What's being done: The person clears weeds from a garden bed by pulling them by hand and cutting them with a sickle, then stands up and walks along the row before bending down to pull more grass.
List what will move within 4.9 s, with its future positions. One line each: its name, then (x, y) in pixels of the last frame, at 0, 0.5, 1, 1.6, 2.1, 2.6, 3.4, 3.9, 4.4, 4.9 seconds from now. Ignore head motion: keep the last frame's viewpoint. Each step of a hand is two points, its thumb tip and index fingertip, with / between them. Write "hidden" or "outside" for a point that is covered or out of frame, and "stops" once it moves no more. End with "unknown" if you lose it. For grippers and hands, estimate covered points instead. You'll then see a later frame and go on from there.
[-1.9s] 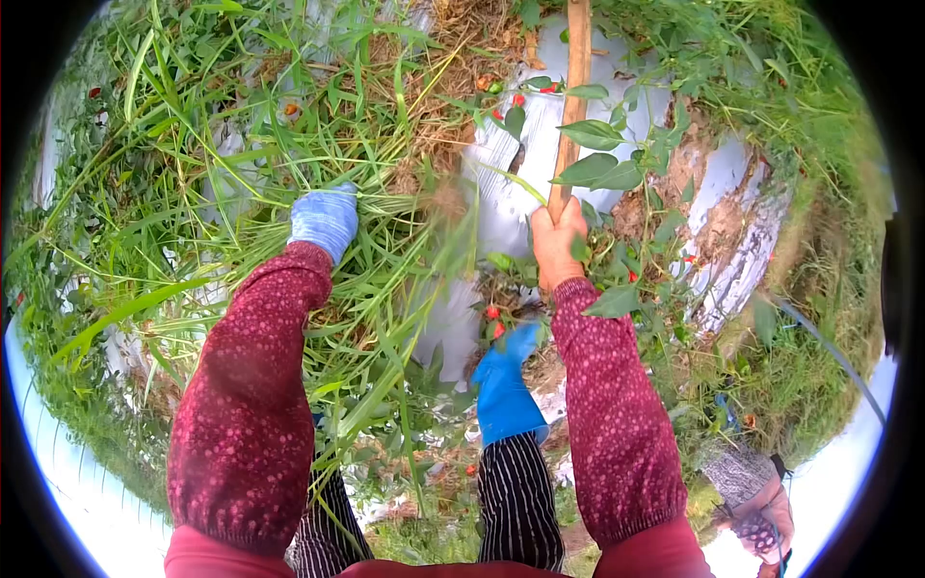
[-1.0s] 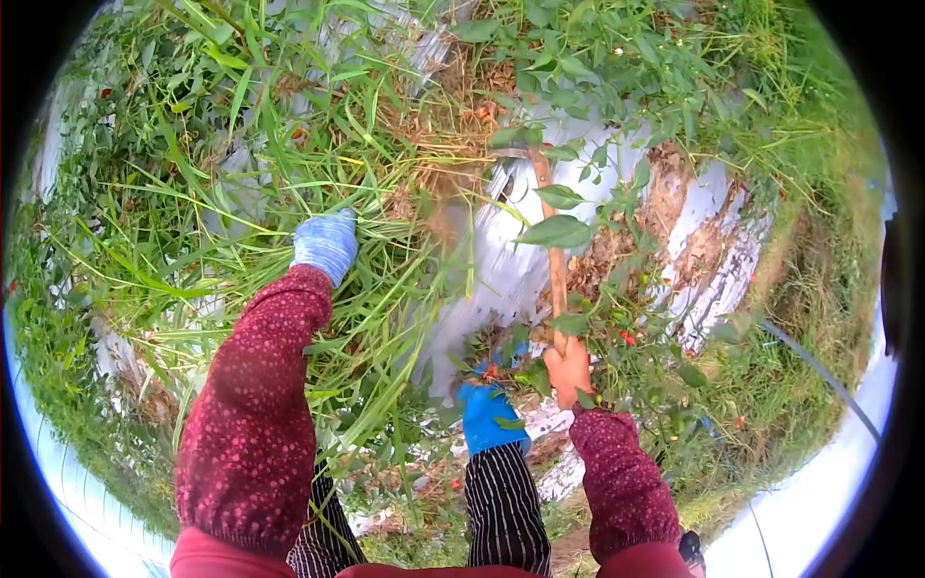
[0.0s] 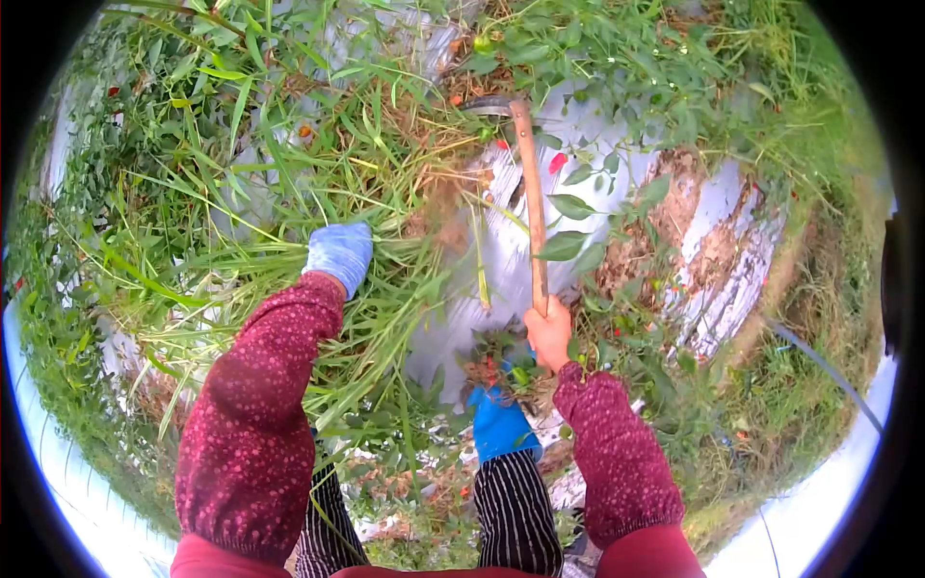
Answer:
wooden-handled sickle: (535, 199) (559, 164) (566, 175) (503, 186) (499, 209) (505, 210) (549, 250) (522, 263) (525, 213) (496, 219)
bundle of long green weeds: (354, 249) (362, 260) (312, 307) (375, 179) (377, 183) (374, 198) (373, 273) (424, 194) (414, 183) (405, 184)
left hand: (355, 238)/(354, 236) (367, 252)/(365, 251) (301, 333)/(300, 332) (379, 187)/(397, 154) (387, 165)/(373, 127) (386, 179)/(382, 179) (410, 297)/(409, 286) (447, 186)/(470, 155) (419, 181)/(424, 174) (411, 183)/(414, 174)
right hand: (528, 300)/(533, 302) (525, 278)/(529, 284) (528, 298)/(530, 295) (493, 301)/(496, 294) (488, 329)/(496, 318) (500, 314)/(504, 305) (519, 357)/(525, 358) (512, 391)/(517, 381) (512, 306)/(521, 295) (516, 321)/(521, 311)

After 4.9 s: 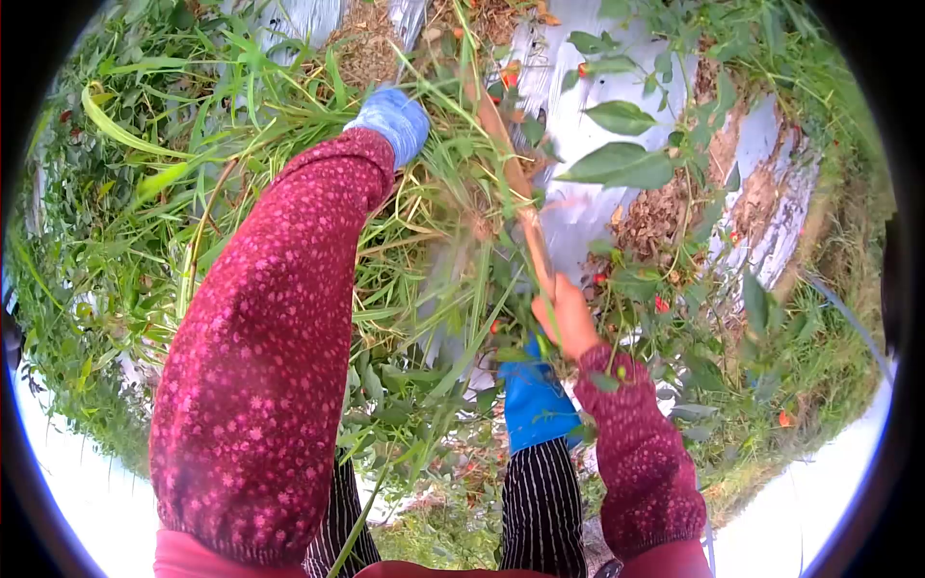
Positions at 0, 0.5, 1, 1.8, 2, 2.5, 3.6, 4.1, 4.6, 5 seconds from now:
wooden-handled sickle: (509, 166) (611, 194) (516, 190) (558, 246) (554, 226) (594, 272) (617, 288) (598, 293) (576, 321) (612, 408)
bundle of long green weeds: (390, 137) (354, 300) (308, 331) (317, 385) (322, 404) (352, 347) (415, 254) (342, 333) (300, 385) (236, 395)
left hand: (397, 135)/(400, 124) (389, 333)/(386, 322) (328, 365)/(325, 355) (337, 425)/(334, 418) (340, 444)/(337, 437) (369, 395)/(363, 389) (442, 259)/(437, 251) (362, 363)/(350, 360) (322, 430)/(314, 424) (235, 436)/(230, 431)
right hand: (544, 289)/(549, 276) (567, 326)/(575, 328) (562, 349)/(577, 335) (581, 382)/(592, 374) (557, 378)/(568, 365) (561, 418)/(570, 413) (573, 439)/(578, 430) (566, 442)/(574, 433) (559, 465)/(565, 453) (538, 525)/(544, 515)

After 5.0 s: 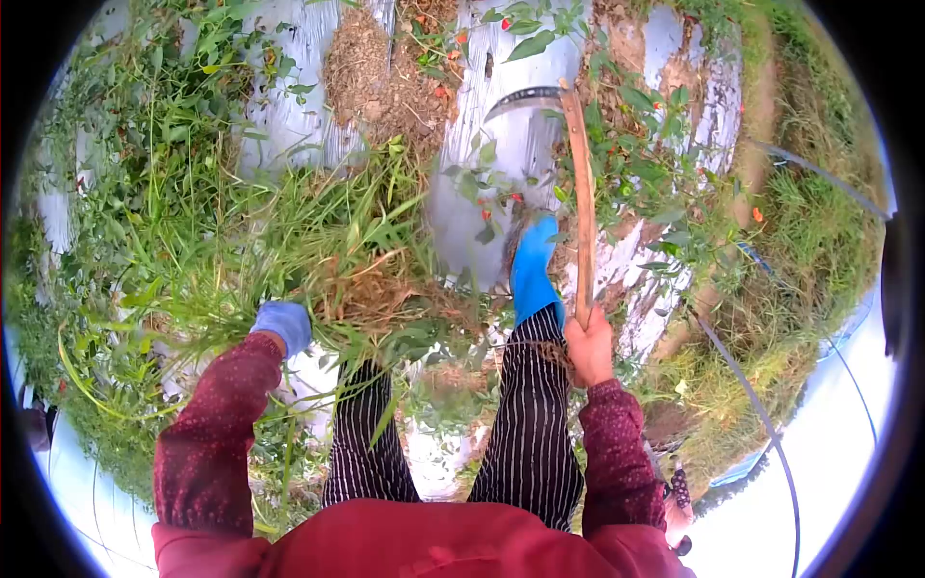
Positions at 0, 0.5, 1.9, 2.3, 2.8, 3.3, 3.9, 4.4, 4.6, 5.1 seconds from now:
wooden-handled sickle: (584, 195) (554, 173) (583, 164) (518, 97) (528, 168) (496, 136) (501, 122) (511, 158) (523, 143) (508, 124)
bundle of long green weeds: (296, 289) (333, 284) (436, 136) (406, 138) (395, 200) (389, 202) (394, 221) (376, 203) (373, 165) (385, 166)
left hand: (297, 329)/(291, 329) (344, 325)/(339, 320) (464, 150)/(472, 140) (427, 145)/(423, 143) (416, 197)/(416, 186) (410, 193)/(410, 186) (416, 219)/(414, 209) (395, 191)/(372, 169) (396, 170)/(380, 129) (406, 166)/(393, 168)
right hand: (572, 319)/(574, 312) (573, 276)/(576, 266) (568, 273)/(572, 270) (519, 179)/(520, 181) (547, 259)/(551, 253) (547, 210)/(550, 200) (542, 208)/(543, 197) (544, 247)/(546, 240) (534, 239)/(535, 234) (526, 220)/(527, 212)

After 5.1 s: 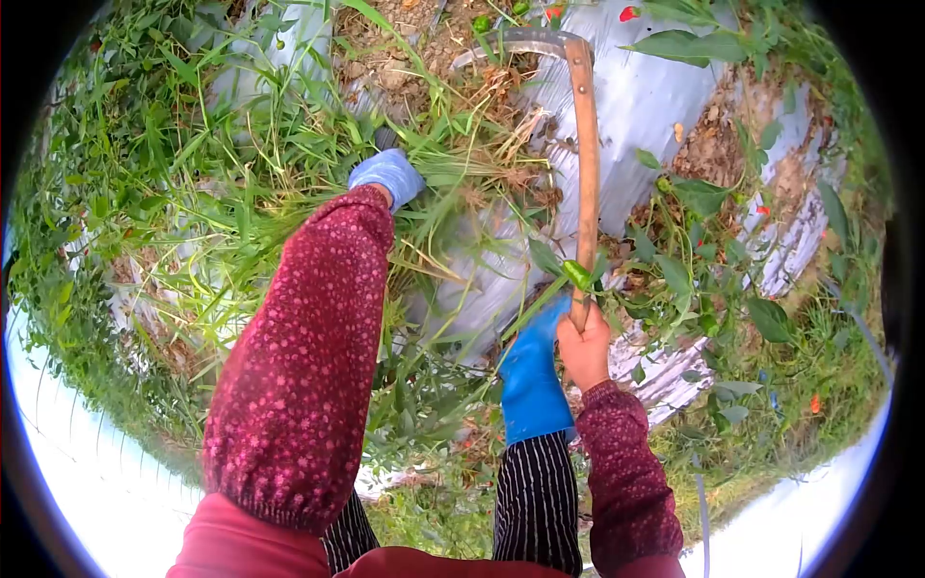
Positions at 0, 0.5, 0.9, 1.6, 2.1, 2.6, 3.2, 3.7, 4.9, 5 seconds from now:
wooden-handled sickle: (588, 166) (583, 111) (546, 170) (577, 176) (530, 163) (568, 232) (588, 206) (563, 213) (525, 220) (525, 204)
bundle of long green weeds: (387, 166) (379, 227) (370, 249) (370, 236) (391, 203) (375, 246) (398, 251) (404, 250) (382, 243) (369, 241)
left hand: (416, 176)/(399, 172) (410, 224)/(408, 214) (403, 246)/(406, 238) (418, 255)/(376, 200) (427, 214)/(407, 199) (410, 240)/(403, 231) (441, 262)/(403, 218) (438, 261)/(411, 224) (404, 237)/(394, 235) (390, 235)/(384, 234)
right hand: (560, 319)/(565, 305) (587, 279)/(599, 257) (582, 318)/(587, 299) (557, 335)/(560, 324) (549, 325)/(550, 304) (592, 366)/(596, 355) (550, 362)/(556, 360) (538, 366)/(543, 357) (539, 358)/(544, 351) (536, 351)/(541, 343)

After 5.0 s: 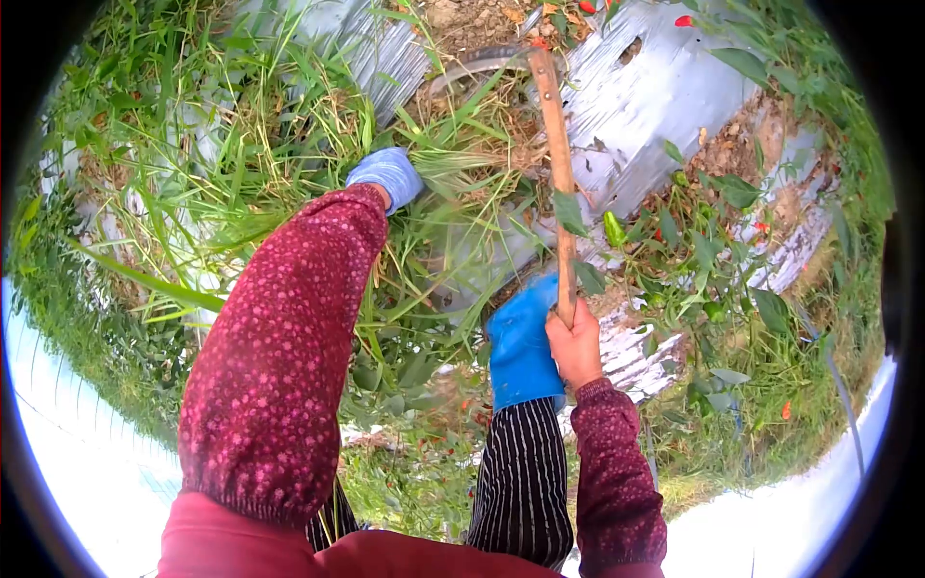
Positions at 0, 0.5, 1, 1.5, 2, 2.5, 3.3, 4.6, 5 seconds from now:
wooden-handled sickle: (561, 166) (600, 227) (551, 181) (534, 192) (527, 191) (538, 234) (545, 210) (496, 322) (223, 565)
bundle of long green weeds: (387, 173) (352, 289) (357, 284) (383, 235) (386, 214) (376, 243) (323, 298) (174, 403) (172, 398)
left hand: (412, 171)/(404, 170) (404, 317)/(396, 304) (396, 298)/(382, 274) (423, 239)/(386, 195) (425, 220)/(403, 203) (404, 237)/(398, 233) (369, 317)/(373, 288) (180, 426)/(181, 418) (182, 422)/(182, 410)
right hand: (547, 314)/(552, 307) (581, 380)/(585, 373) (549, 334)/(555, 328) (528, 341)/(534, 331) (528, 337)/(531, 330) (558, 357)/(565, 348) (534, 365)/(539, 357) (494, 478)/(500, 477) outside

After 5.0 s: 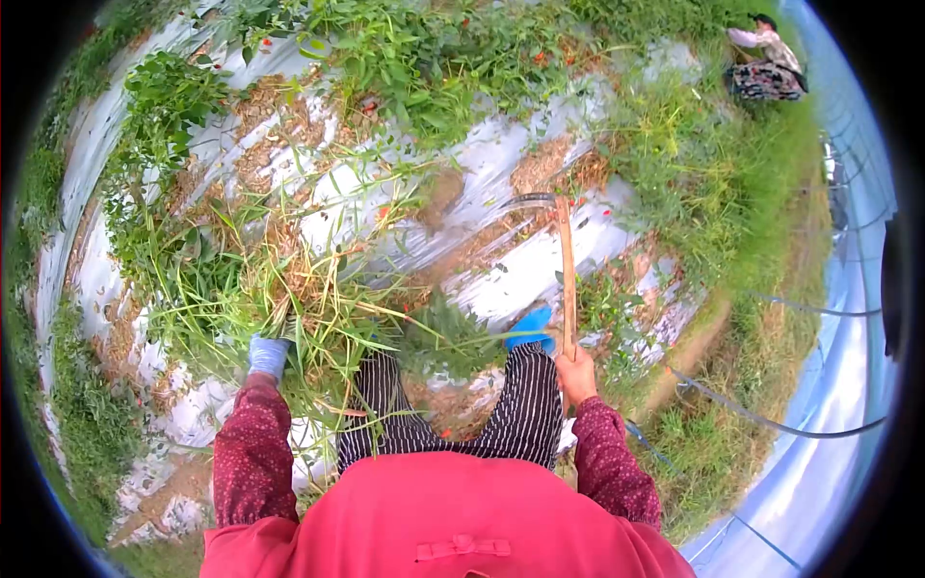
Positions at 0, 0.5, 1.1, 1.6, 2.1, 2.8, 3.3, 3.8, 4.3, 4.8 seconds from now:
wooden-handled sickle: (568, 267) (514, 213) (526, 172) (458, 199) (466, 207) (371, 306) (389, 372) (369, 281) (383, 269) (407, 269)
bundle of long green weeds: (286, 311) (287, 320) (206, 462) (207, 493) (277, 423) (293, 362) (296, 354) (310, 420) (291, 406) (277, 337)
left hand: (281, 337)/(283, 328) (287, 345)/(286, 333) (204, 497)/(199, 503) (197, 525)/(200, 530) (256, 462)/(250, 458) (300, 369)/(300, 360) (301, 367)/(295, 336) (313, 463)/(315, 464) (286, 438)/(288, 440) (254, 336)/(255, 338)
right hand: (560, 353)/(561, 354) (524, 290)/(527, 292) (568, 246)/(571, 246) (500, 273)/(502, 272) (489, 288)/(494, 286) (414, 357)/(418, 355) (426, 400)/(430, 398) (412, 343)/(413, 339) (421, 328)/(423, 328) (429, 331)/(429, 329)

